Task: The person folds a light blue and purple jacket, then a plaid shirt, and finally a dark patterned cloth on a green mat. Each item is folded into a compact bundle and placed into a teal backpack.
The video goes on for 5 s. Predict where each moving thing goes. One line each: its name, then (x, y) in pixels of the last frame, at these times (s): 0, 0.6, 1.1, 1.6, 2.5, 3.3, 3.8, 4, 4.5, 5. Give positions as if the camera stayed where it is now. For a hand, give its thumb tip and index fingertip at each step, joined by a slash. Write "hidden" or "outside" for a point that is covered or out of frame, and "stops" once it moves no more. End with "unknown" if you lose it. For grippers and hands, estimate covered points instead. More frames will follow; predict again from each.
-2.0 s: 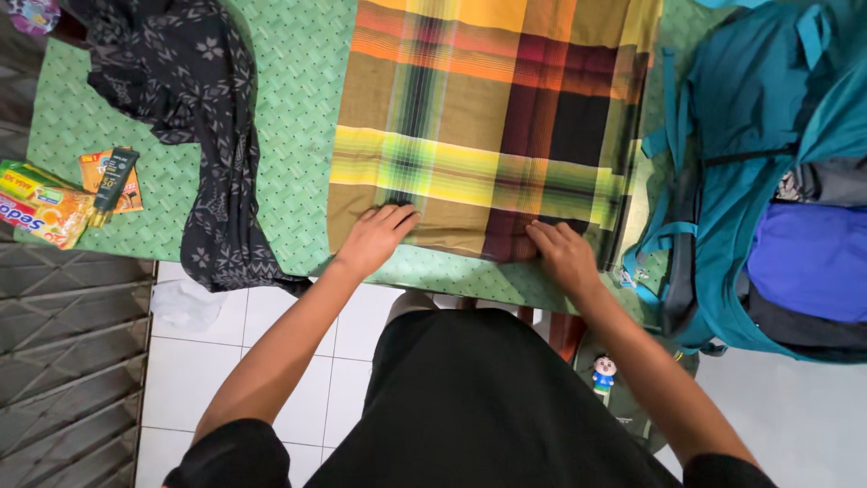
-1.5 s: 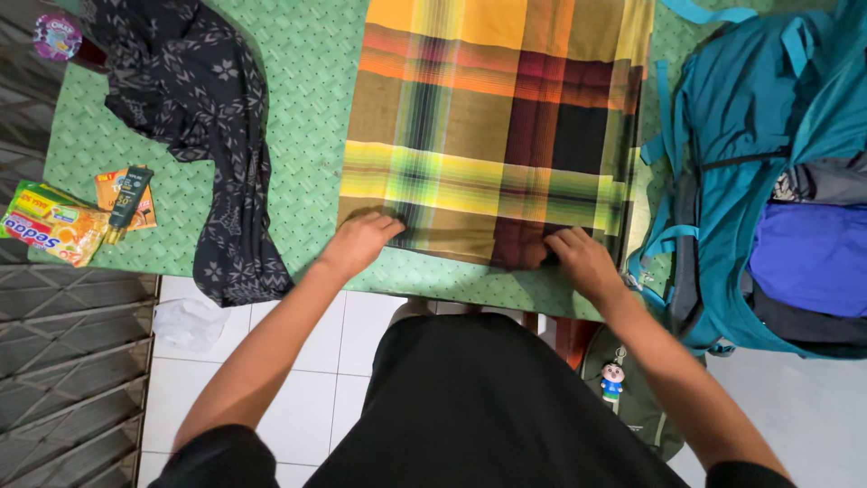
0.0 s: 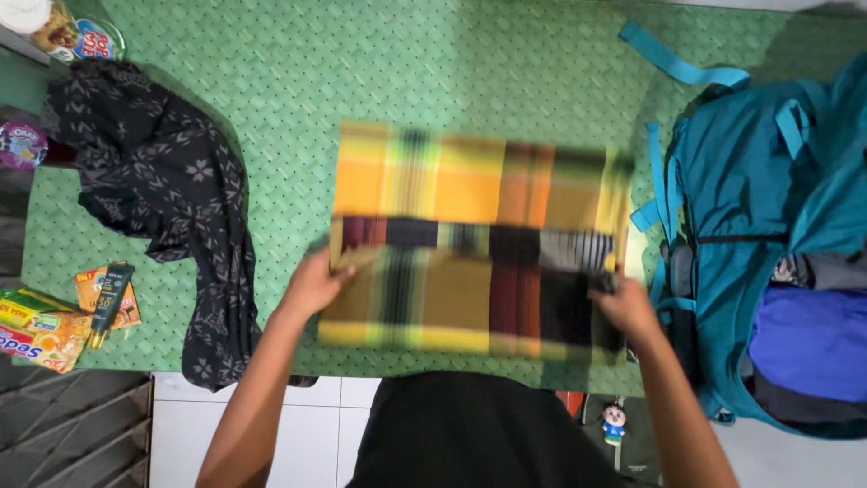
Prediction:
yellow and orange plaid cloth: (477, 244) (476, 233) (481, 235) (490, 205) (488, 258) (487, 226) (486, 231) (486, 230) (483, 238) (482, 238)
left hand: (354, 268)/(348, 247) (349, 184)/(347, 184) (417, 239)/(410, 200) (459, 289)/(431, 255) (440, 339)/(467, 316) (425, 171)/(415, 149) (489, 226)/(501, 193) (469, 208)/(460, 166) (484, 252)/(475, 214) (493, 227)/(488, 186)
right hand: (589, 289)/(597, 282) (605, 208)/(607, 209) (525, 233)/(556, 198) (513, 171)/(509, 137) (545, 347)/(530, 335) (564, 196)/(576, 180) (499, 225)/(503, 191) (518, 207)/(529, 172) (498, 257)/(508, 221) (498, 228)/(498, 191)

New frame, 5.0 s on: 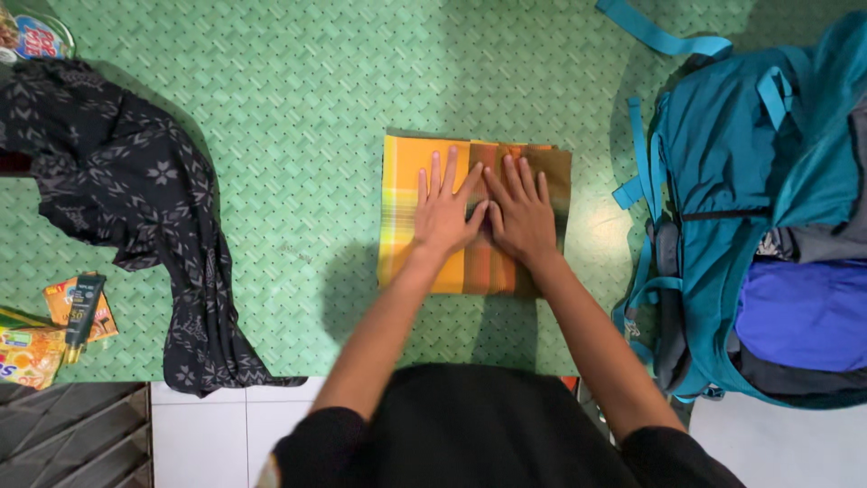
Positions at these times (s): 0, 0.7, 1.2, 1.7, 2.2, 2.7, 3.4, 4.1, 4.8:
yellow and orange plaid cloth: (474, 217) (453, 219) (465, 231) (475, 227) (465, 233) (465, 239) (461, 245) (482, 242) (511, 278)
left hand: (486, 205)/(478, 163) (486, 226)/(491, 187) (364, 269)/(410, 252) (388, 251)/(400, 233) (408, 223)/(395, 236) (446, 236)/(446, 200) (420, 211)/(401, 175) (439, 214)/(399, 203) (488, 255)/(452, 216)
right hand: (491, 206)/(490, 167) (494, 242)/(529, 239) (541, 276)/(506, 255) (527, 262)/(516, 252) (526, 227)/(524, 251) (473, 239)/(472, 207) (513, 228)/(529, 197) (539, 239)/(554, 242) (572, 287)/(579, 293)

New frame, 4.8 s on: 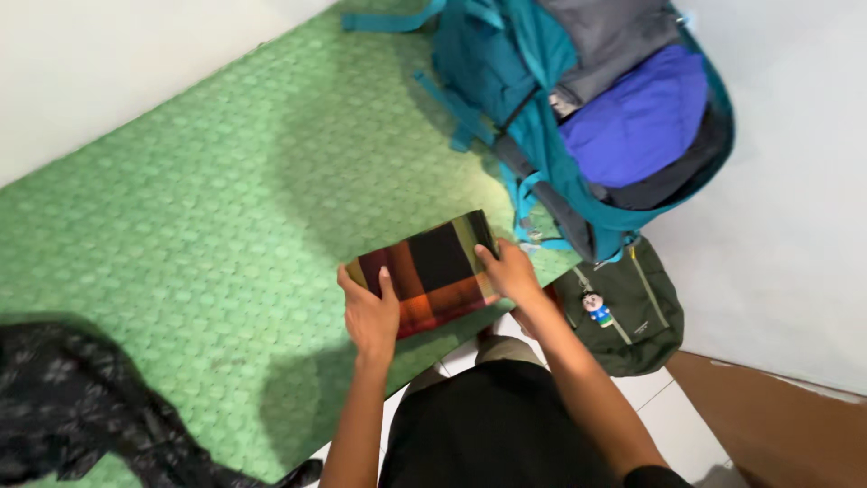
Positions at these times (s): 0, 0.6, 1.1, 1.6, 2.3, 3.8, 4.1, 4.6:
yellow and orange plaid cloth: (424, 275) (685, 138) (699, 125) (698, 114) (727, 111) (704, 141) (689, 128) (675, 178)
left hand: (384, 271)/(338, 265) (624, 165)/(573, 144) (653, 210)/(622, 181) (616, 234)/(611, 219) (719, 175)/(738, 148) (681, 157)/(680, 105) (675, 188)/(671, 137) (475, 307)/(465, 289)
right hand: (477, 247)/(493, 247) (722, 118)/(717, 105) (716, 112)/(726, 95) (627, 174)/(624, 125) (736, 145)/(740, 131) (678, 124)/(681, 95) (677, 109)/(682, 76) (530, 226)/(525, 215)

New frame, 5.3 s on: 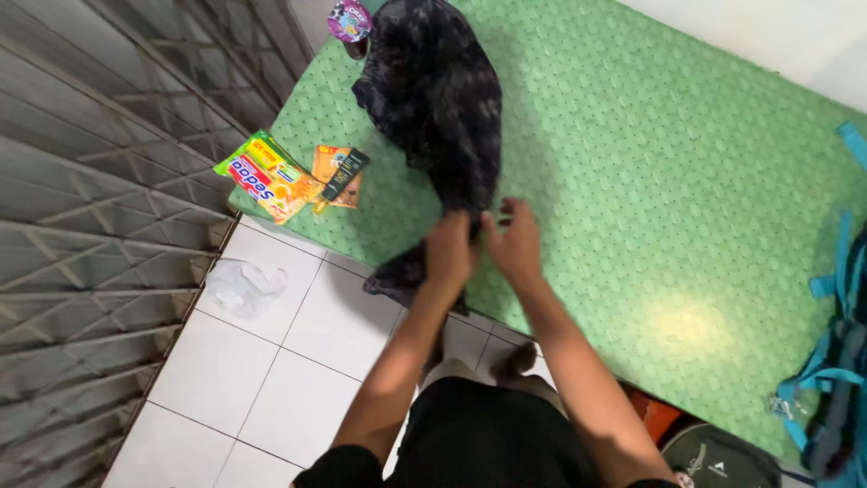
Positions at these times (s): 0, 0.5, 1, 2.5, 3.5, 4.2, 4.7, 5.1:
dark floral patterned cloth: (436, 129) (473, 182) (535, 290) outside outside outside outside outside
left hand: (480, 236)/(469, 216) (467, 250)/(440, 228) (447, 278)/(426, 261) (460, 484)/(440, 461) outside outside outside outside
right hand: (485, 216)/(505, 199) (577, 269)/(565, 261) (633, 348)/(612, 337) outside outside outside outside outside

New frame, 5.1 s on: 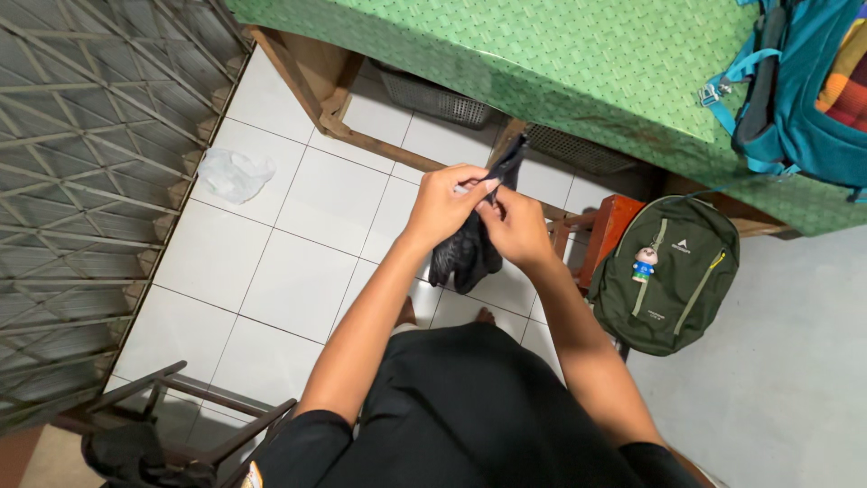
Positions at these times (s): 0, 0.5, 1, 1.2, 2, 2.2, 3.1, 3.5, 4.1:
dark floral patterned cloth: (471, 237) (505, 200) (484, 188) (472, 201) (495, 218) (490, 229) (470, 263) stops
left hand: (492, 184)/(492, 179) (467, 223)/(463, 210) (487, 177)/(469, 183) (470, 176)/(467, 164) (487, 228)/(480, 222) (477, 235)/(472, 229) (458, 233)/(462, 222) (471, 230)/(479, 229) (460, 230)/(475, 234)
right hand: (480, 205)/(486, 198) (550, 141)/(542, 150) (455, 243)/(470, 242) (473, 225)/(477, 235) (575, 148)/(568, 159) (547, 195)/(545, 184) (493, 249)/(488, 249) (497, 231)/(497, 235) (487, 220)/(496, 231)

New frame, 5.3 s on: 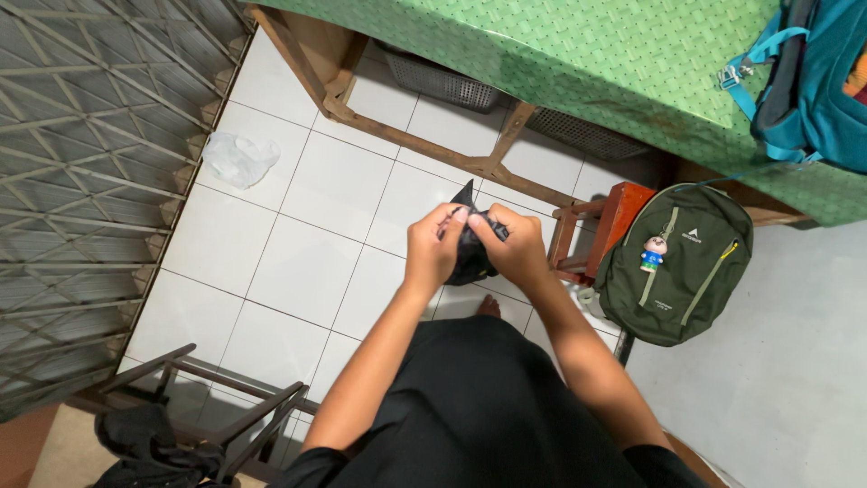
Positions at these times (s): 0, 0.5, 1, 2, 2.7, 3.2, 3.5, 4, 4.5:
dark floral patterned cloth: (470, 251) (436, 236) (441, 235) (419, 248) (419, 244) (426, 243) (378, 247) (393, 240) (405, 234)
left hand: (463, 211)/(468, 212) (388, 165)/(393, 187) (422, 261)/(424, 256) (401, 249)/(397, 203) (388, 253)/(403, 239) (326, 253)/(328, 216) (219, 200)/(213, 215) (223, 241)/(204, 213) (236, 231)/(215, 205)
right hand: (473, 218)/(489, 231) (491, 261)/(489, 253) (449, 257)/(451, 246) (438, 245)/(426, 229) (469, 218)/(485, 210) (505, 163)/(506, 163) (564, 189)/(556, 178) (601, 181)/(604, 173) (637, 187)/(626, 169)

